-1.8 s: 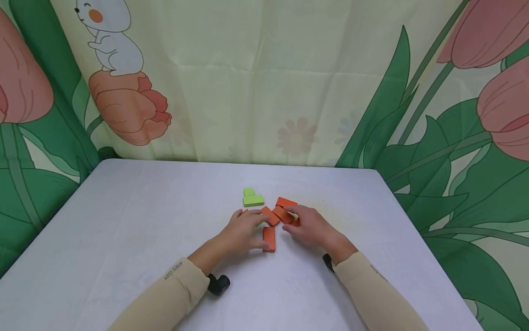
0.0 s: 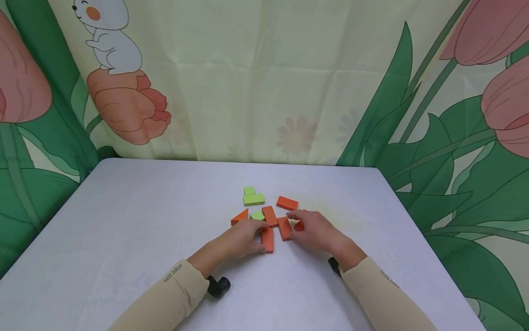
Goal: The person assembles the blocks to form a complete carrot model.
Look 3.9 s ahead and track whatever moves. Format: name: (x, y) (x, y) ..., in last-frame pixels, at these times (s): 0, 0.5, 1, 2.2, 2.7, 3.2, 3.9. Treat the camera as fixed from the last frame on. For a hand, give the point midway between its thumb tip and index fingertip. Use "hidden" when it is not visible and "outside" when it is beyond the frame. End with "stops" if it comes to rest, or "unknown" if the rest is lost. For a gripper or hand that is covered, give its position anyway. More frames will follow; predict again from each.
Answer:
red rectangular block: (268, 240) (265, 242) (262, 244) (252, 259) stops
red rectangular block: (285, 228) (286, 231) (286, 246) (265, 258) stops
red rectangular block: (270, 216) (270, 216) (270, 216) (270, 216) (269, 217) (276, 226) (276, 229)
left hand: (271, 240) (269, 242) (265, 245) (254, 259) stops
right hand: (290, 226) (286, 232) (286, 247) (266, 254) (270, 231) (281, 232) (282, 231)

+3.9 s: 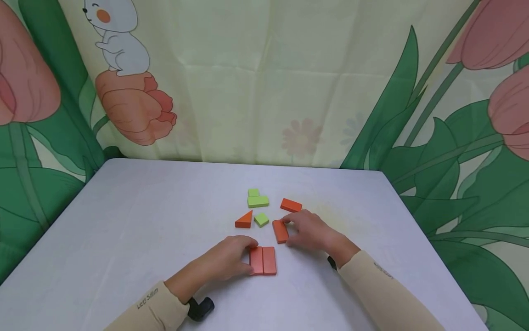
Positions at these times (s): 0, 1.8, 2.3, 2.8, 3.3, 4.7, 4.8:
red rectangular block: (257, 260) (271, 260) stops
red rectangular block: (269, 260) (284, 260) stops
red rectangular block: (280, 231) (296, 260) stops
left hand: (259, 262) (274, 261) unknown
right hand: (286, 233) (298, 262) stops

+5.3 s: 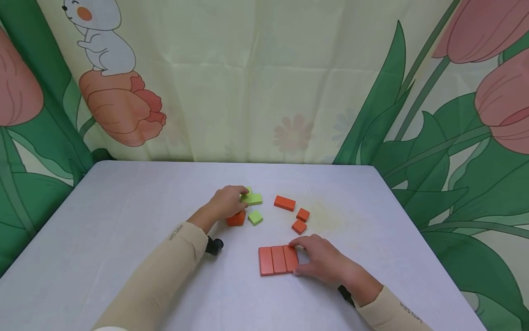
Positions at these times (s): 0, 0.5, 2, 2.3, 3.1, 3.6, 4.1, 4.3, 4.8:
green rectangular block: (252, 200) (252, 199) (274, 228) (274, 235) (276, 240) stops
left hand: (250, 200) (249, 198) (270, 228) (271, 236) (273, 241) (259, 221) (257, 216) (256, 217) (259, 220)

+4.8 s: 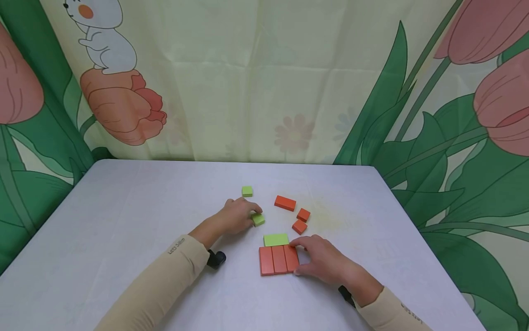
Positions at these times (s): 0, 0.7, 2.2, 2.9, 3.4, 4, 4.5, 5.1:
small green square block: (259, 220) (260, 225) (261, 232) stops
left hand: (259, 219) (262, 226) (266, 242) stops

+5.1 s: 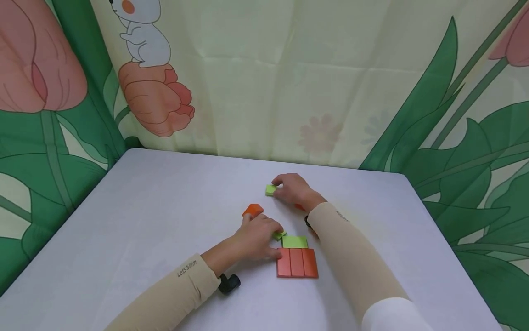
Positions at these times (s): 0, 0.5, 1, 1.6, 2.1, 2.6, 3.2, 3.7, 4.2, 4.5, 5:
small green square block: (271, 190) (293, 204) (308, 225) (311, 234) stops
small red square block: (326, 233) (326, 233) (326, 233) (326, 233) (326, 233) (326, 233) (326, 233) (326, 233) (326, 233) (326, 233) (334, 241)
left hand: (286, 245) (287, 248) (288, 248) (288, 248) (288, 256) (288, 256) (288, 253) (288, 251) stops
right hand: (277, 188) (299, 204) (313, 225) (316, 233) (317, 234) (316, 236) (316, 243) (311, 249) (311, 249) (319, 242) (334, 239)

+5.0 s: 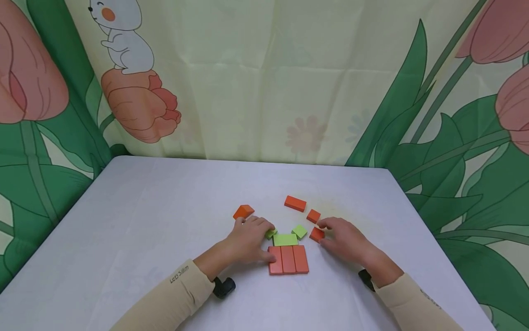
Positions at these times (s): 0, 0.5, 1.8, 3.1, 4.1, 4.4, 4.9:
small red square block: (317, 234) (318, 241) (285, 282) stops
right hand: (322, 234) (323, 241) (290, 284) (287, 277) (287, 277) (286, 275) (317, 229)

